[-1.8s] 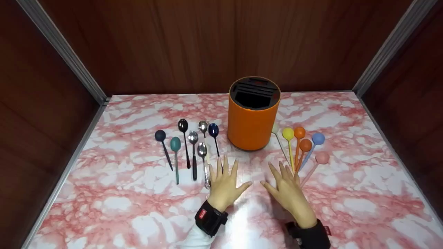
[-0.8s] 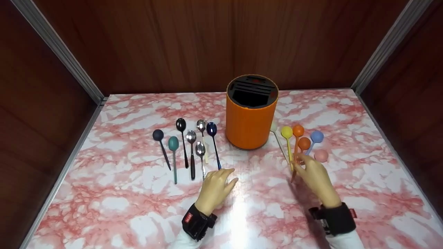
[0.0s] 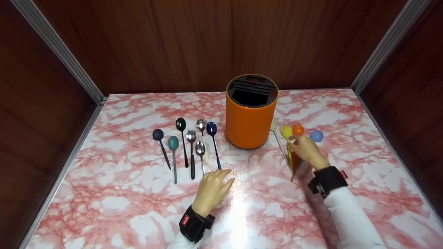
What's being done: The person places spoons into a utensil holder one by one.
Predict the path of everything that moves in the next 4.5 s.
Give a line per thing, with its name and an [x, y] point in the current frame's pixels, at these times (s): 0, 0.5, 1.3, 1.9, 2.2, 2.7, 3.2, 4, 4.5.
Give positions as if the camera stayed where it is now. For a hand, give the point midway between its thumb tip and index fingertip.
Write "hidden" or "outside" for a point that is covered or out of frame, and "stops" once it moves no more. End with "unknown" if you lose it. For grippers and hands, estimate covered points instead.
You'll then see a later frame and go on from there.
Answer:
pale beige plastic spoon: [280, 143] [280, 143] [280, 143] [277, 140] [279, 142] [280, 142] [289, 131] [298, 115] [303, 95]
left hand: [236, 172] [235, 174] [237, 174] [237, 175] [237, 175] [238, 176] [238, 176] [241, 176] [244, 177]
right hand: [292, 139] [284, 134] [281, 135] [282, 137] [283, 138] [283, 137] [292, 123] [300, 108] [305, 89]

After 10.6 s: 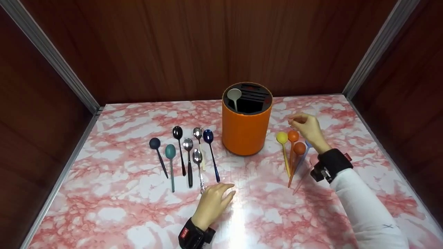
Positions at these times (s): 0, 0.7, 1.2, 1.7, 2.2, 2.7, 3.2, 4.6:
yellow plastic spoon: [284, 153] [284, 153] [284, 153] [284, 153] [285, 153] [284, 153] [285, 146] [292, 95]
right hand: [292, 117] [290, 134] [289, 139] [288, 143] [287, 145] [286, 148] [288, 140] [293, 88]

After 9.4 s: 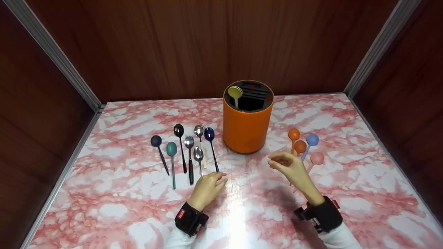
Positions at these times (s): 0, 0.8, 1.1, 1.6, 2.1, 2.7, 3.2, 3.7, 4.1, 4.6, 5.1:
silver spoon with ornate handle: [200, 168] [200, 168] [200, 168] [200, 168] [201, 169] [201, 170] [203, 167] [205, 157] [209, 145] [219, 141] [227, 143]
left hand: [229, 175] [211, 160] [205, 159] [203, 158] [202, 159] [204, 156] [206, 159] [206, 146] [211, 136] [220, 130] [229, 131]
right hand: [273, 158] [278, 167] [280, 168] [280, 169] [282, 168] [283, 169] [283, 169] [283, 170] [280, 169] [272, 165] [263, 159]

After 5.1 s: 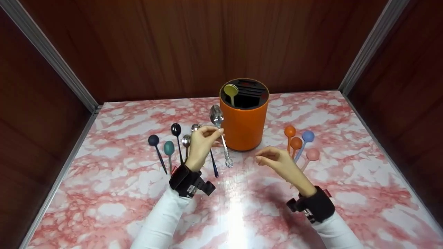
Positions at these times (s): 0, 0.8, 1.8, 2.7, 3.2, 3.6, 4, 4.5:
silver spoon with ornate handle: [222, 136] [234, 139] [237, 142] [237, 141] [239, 126] [238, 107] [239, 87] [238, 75]
left hand: [226, 128] [237, 131] [239, 135] [235, 142] [225, 158] [225, 169] [227, 172] [228, 174]
right hand: [259, 155] [247, 150] [243, 151] [242, 147] [244, 133] [243, 116] [243, 97] [242, 84]

